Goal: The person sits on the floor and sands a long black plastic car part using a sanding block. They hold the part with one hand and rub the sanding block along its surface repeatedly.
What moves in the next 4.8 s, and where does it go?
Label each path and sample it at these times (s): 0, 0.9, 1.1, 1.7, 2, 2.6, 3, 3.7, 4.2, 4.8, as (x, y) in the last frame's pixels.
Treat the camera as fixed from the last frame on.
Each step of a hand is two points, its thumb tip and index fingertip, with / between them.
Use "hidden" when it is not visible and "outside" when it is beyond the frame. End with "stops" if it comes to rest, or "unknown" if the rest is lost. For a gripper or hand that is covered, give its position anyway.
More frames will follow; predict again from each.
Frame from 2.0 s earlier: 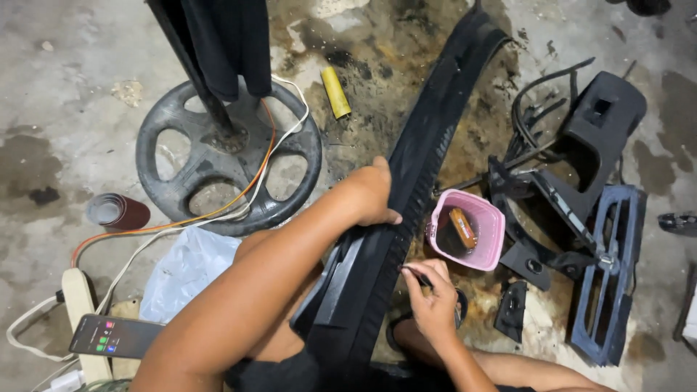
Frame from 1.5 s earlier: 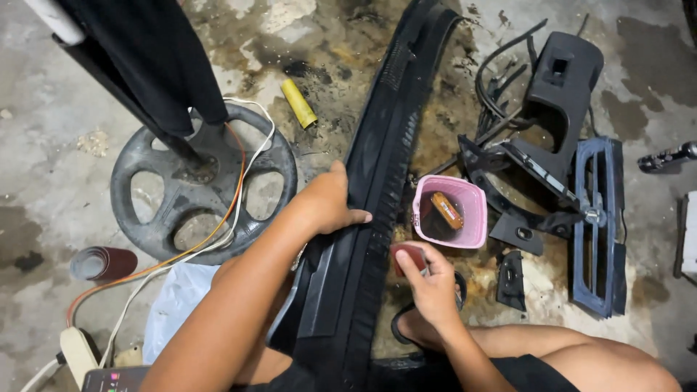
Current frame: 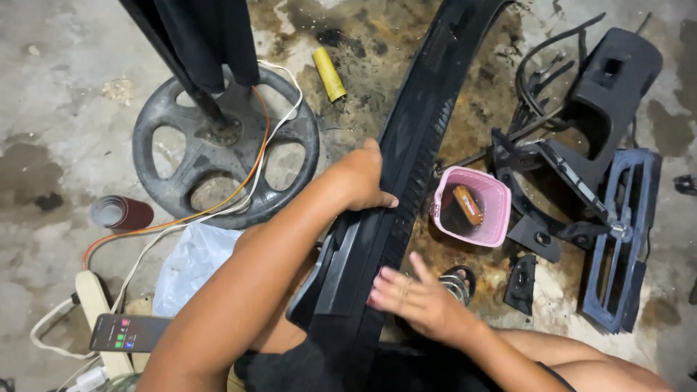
small reddish-brown sandpaper piece: (374, 298) (385, 272) (370, 310) (461, 195) (457, 198) (448, 207) (418, 242) (418, 236) (403, 223) (401, 220)
right hand: (400, 305)/(375, 297) (401, 299)/(383, 272) (393, 329)/(367, 310) (479, 195)/(475, 187) (457, 216)/(448, 210) (449, 204)/(443, 195) (403, 245)/(406, 237) (406, 239)/(415, 232) (394, 230)/(417, 211) (391, 227)/(407, 205)

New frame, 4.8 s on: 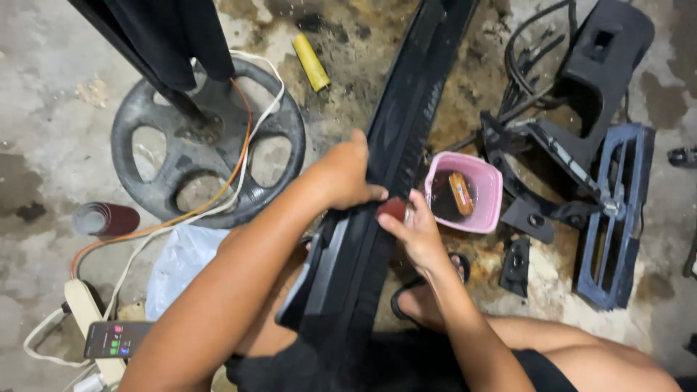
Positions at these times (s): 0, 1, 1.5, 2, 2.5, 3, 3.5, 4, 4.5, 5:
small reddish-brown sandpaper piece: (392, 209) (404, 219) (438, 236) (400, 241) (398, 242) (403, 236) (402, 242) (391, 230) (393, 236) (406, 248)
left hand: (383, 192)/(358, 152) (379, 191)/(356, 152) (385, 191)/(354, 148) (387, 192)/(355, 147) (384, 195)/(355, 152) (380, 196)/(357, 152) (383, 192)/(353, 134) (383, 188)/(358, 153) (379, 183)/(358, 161) (383, 188)/(358, 154)
right hand: (382, 217)/(398, 194) (395, 226)/(403, 210) (428, 239)/(431, 233) (402, 249)/(400, 240) (393, 253)/(393, 228) (398, 237)/(388, 223) (397, 244)/(387, 229) (395, 234)/(379, 219) (397, 238)/(380, 223) (406, 254)/(394, 231)

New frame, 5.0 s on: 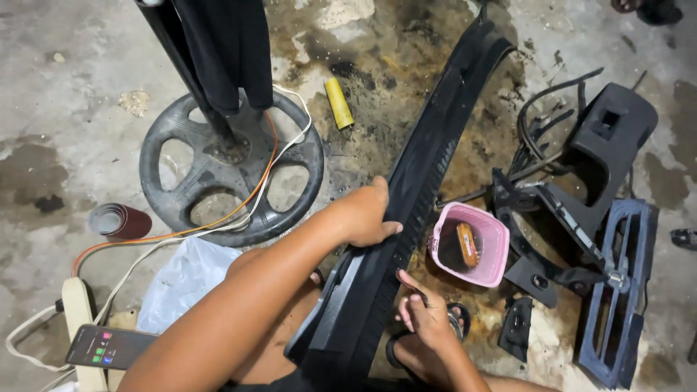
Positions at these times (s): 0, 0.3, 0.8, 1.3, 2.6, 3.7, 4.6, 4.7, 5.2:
long black plastic car cowl panel: (409, 196) (409, 195) (410, 197) (408, 197) (420, 171) (411, 173) (408, 176) (408, 172) (416, 175)
small reddish-brown sandpaper piece: (414, 291) (411, 288) (410, 287) (402, 269) (452, 266) (475, 259) (447, 252) (445, 252) (425, 245)
left hand: (400, 229)/(379, 192) (399, 230)/(378, 198) (393, 224)/(373, 190) (392, 230)/(371, 194) (404, 196)/(379, 164) (397, 197)/(371, 175) (398, 201)/(371, 175) (400, 198)/(373, 172) (403, 198)/(377, 169)
right hand: (414, 297)/(403, 271) (415, 293)/(399, 269) (411, 290)/(399, 267) (409, 276)/(392, 258) (460, 267)/(458, 256) (480, 263)/(483, 254) (446, 261)/(448, 257) (445, 249)/(444, 247) (421, 243)/(417, 231)

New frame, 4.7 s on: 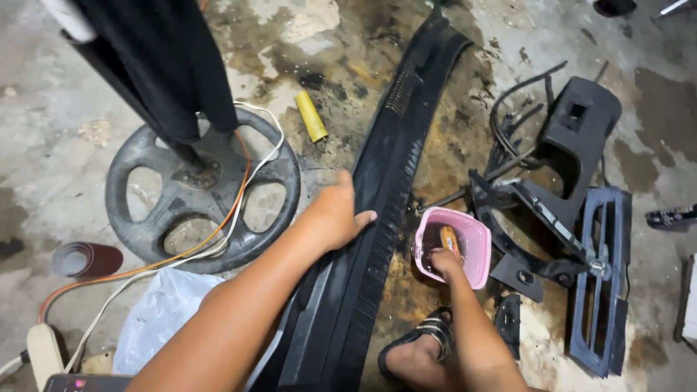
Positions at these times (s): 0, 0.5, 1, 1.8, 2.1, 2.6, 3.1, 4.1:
small reddish-brown sandpaper piece: (431, 257) (405, 259) (384, 267) (380, 269) (388, 266) (383, 258) (380, 260) (425, 276)
right hand: (431, 254)/(430, 252) (400, 257)/(396, 245) (373, 269)/(386, 259) (375, 279)/(408, 253) (383, 276)/(416, 247) (379, 267)/(410, 238) (375, 267)/(408, 237) (420, 277)/(430, 263)

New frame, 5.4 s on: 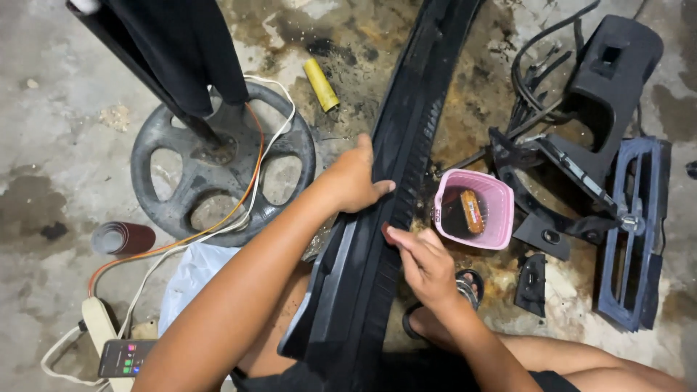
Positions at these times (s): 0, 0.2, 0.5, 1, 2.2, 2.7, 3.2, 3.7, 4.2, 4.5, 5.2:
small reddish-brown sandpaper piece: (389, 233) (392, 238) (395, 236) (402, 241) (396, 249) (390, 237) (427, 254) (441, 238) (437, 220) (441, 202) (455, 220)
left hand: (389, 184)/(360, 144) (394, 187)/(368, 152) (391, 184)/(367, 153) (390, 187)/(364, 153) (389, 190)/(363, 160) (391, 187)/(366, 157) (386, 185)/(359, 154) stops
right hand: (399, 243)/(389, 232) (404, 247)/(392, 236) (405, 243)/(395, 235) (412, 245)/(402, 238) (410, 258)/(399, 248) (399, 244)/(392, 234) (430, 262)/(422, 252) (449, 238)/(449, 223) (444, 217)/(438, 208) (444, 202)/(440, 189) (453, 216)/(455, 209)

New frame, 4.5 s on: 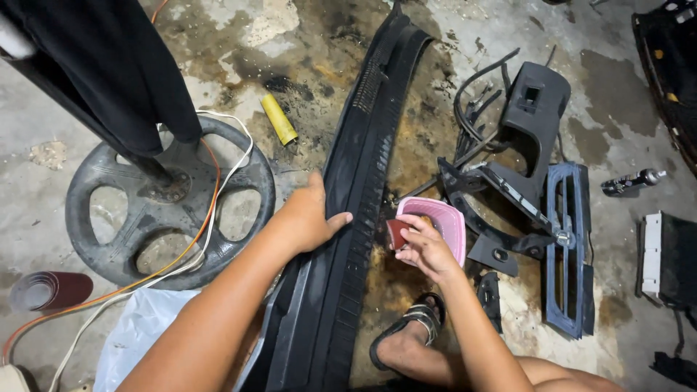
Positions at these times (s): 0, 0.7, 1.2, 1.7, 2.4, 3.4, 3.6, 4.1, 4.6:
small reddish-brown sandpaper piece: (399, 232) (415, 246) (414, 248) (420, 235) (381, 258) (371, 254) (365, 250) (359, 243) (374, 249)
right hand: (402, 232)/(397, 219) (413, 242)/(414, 235) (410, 252)/(411, 247) (422, 235)/(418, 229) (369, 260)/(377, 248) (363, 257)/(372, 242) (360, 254)/(369, 237) (354, 245)/(361, 232) (366, 255)/(372, 241)

